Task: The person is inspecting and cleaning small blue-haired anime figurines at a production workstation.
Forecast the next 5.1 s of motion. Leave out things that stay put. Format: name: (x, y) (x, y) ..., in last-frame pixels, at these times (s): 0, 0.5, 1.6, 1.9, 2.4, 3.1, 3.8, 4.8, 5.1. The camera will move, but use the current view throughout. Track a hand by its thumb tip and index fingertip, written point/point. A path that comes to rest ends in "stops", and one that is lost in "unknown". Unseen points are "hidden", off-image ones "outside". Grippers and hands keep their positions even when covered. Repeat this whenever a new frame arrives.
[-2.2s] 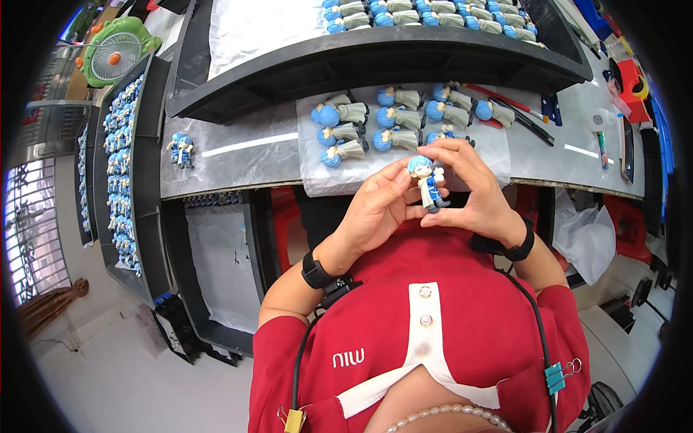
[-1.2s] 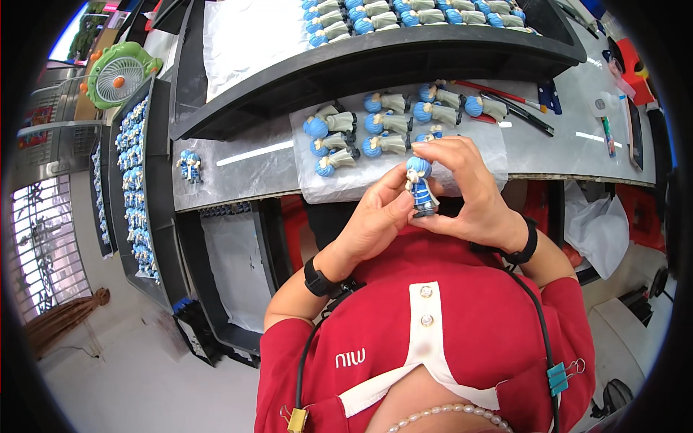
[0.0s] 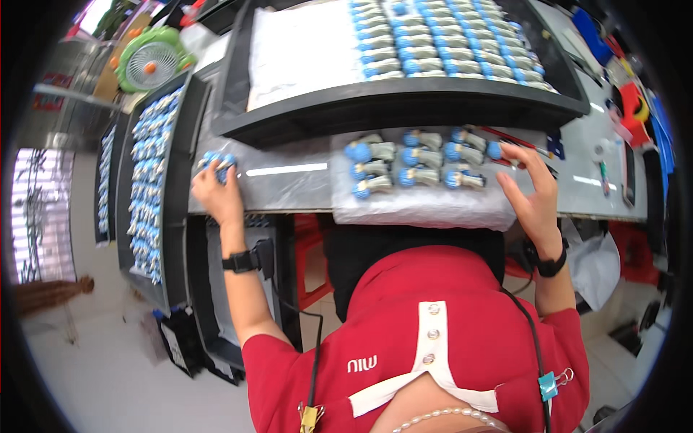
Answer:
blue-haired figurine: (505, 153) (514, 156) (462, 201) (458, 203) (462, 205) (461, 209) (460, 209) (463, 205) (461, 203)
left hand: (230, 169)/(217, 162) (418, 210)/(424, 196) (445, 194)/(455, 171) (441, 190)/(455, 171) (441, 188)/(457, 174) (442, 191)/(457, 178) (443, 191)/(457, 179) (443, 203)/(446, 183) (440, 200)/(444, 182)
right hand: (506, 176)/(508, 147) (522, 166)/(519, 145) (468, 228)/(478, 184) (463, 233)/(473, 179) (466, 238)/(471, 186) (463, 241)/(470, 193) (464, 242)/(470, 191) (477, 226)/(476, 199) (478, 223)/(479, 193)

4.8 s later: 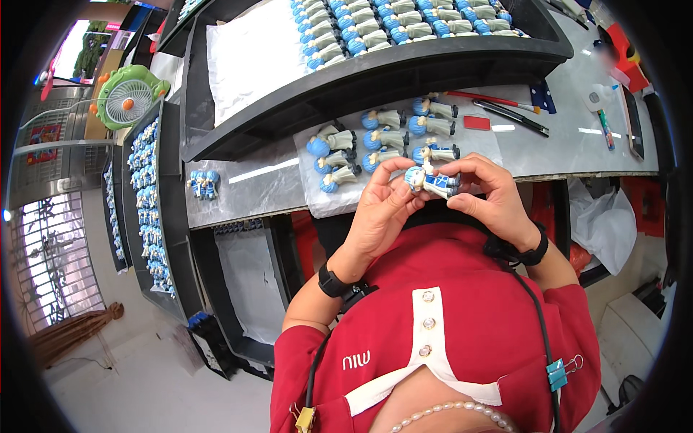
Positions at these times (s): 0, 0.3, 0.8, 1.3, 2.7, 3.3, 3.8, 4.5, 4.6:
blue-haired figurine: (432, 182) (429, 180) (425, 181) (425, 181) (423, 187) (431, 185) (440, 188) (445, 194) (449, 192)
left hand: (404, 185)/(410, 161) (402, 182)/(408, 160) (397, 179)/(408, 149) (413, 187)/(413, 147) (409, 190)/(418, 155) (420, 188)/(424, 160) (430, 188)/(435, 156) (439, 195)/(443, 163) (443, 193)/(446, 161)
right hand: (450, 202)/(444, 173) (449, 200)/(446, 166) (440, 210)/(446, 183) (438, 212)/(443, 182) (424, 219)/(429, 154) (510, 130)/(510, 121) (508, 130)/(508, 115) (524, 135)/(525, 121) (494, 137)/(493, 122)

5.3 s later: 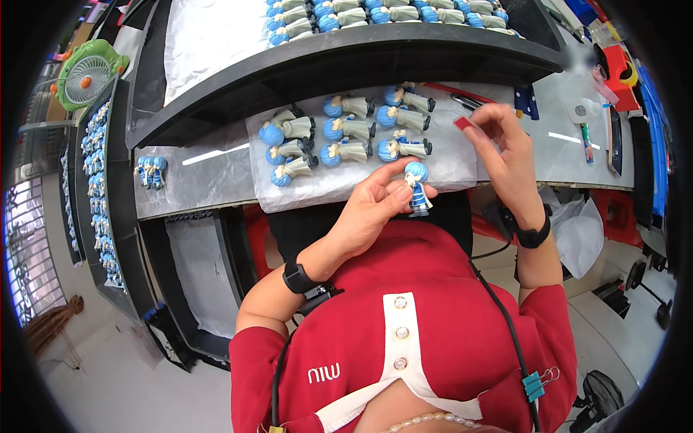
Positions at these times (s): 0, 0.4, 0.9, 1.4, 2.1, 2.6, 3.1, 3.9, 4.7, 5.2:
blue-haired figurine: (418, 188) (420, 190) (419, 189) (417, 190) (419, 191) (418, 190) (422, 193) (431, 203) (416, 198) (412, 194)
small red sanding pad: (463, 124) (436, 170) (439, 169) (429, 174) (440, 162) (432, 164) (527, 115) (527, 104) stops
left hand: (409, 188)/(416, 159) (412, 189)/(418, 160) (412, 187)/(421, 163) (413, 188)/(421, 164) (414, 190)/(421, 164) (410, 189)/(420, 164) (411, 192)/(424, 160) (417, 207)/(435, 167) (403, 189)/(430, 176) (404, 196)/(421, 172)
right hand: (468, 135)/(471, 123) (436, 183)/(434, 164) (451, 171)/(446, 165) (441, 177)/(435, 170) (452, 164)/(445, 158) (447, 166)/(438, 160) (523, 122)/(527, 109) (440, 177)/(424, 155) (408, 227)/(418, 149) (412, 222)/(411, 157)

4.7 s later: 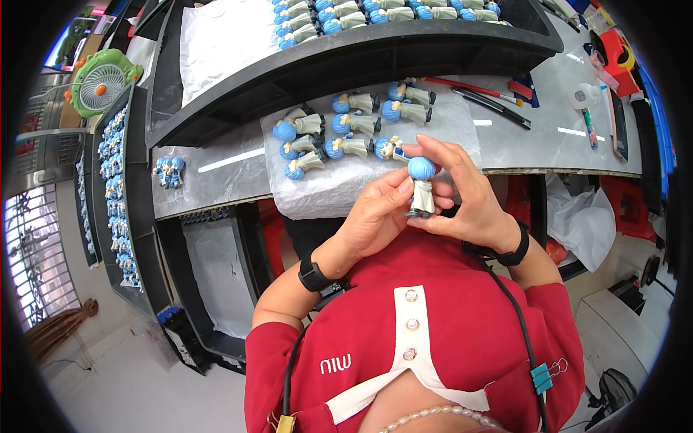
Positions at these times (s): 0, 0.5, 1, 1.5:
blue-haired figurine: (422, 186) (419, 183) (386, 196) (230, 246)
left hand: (409, 178)/(436, 166) (411, 184)/(426, 162) (377, 214)/(387, 170) (233, 245)/(226, 240)
right hand: (417, 216)/(420, 137) (421, 211)/(415, 145) (426, 211)/(426, 135) (427, 144)/(416, 104)

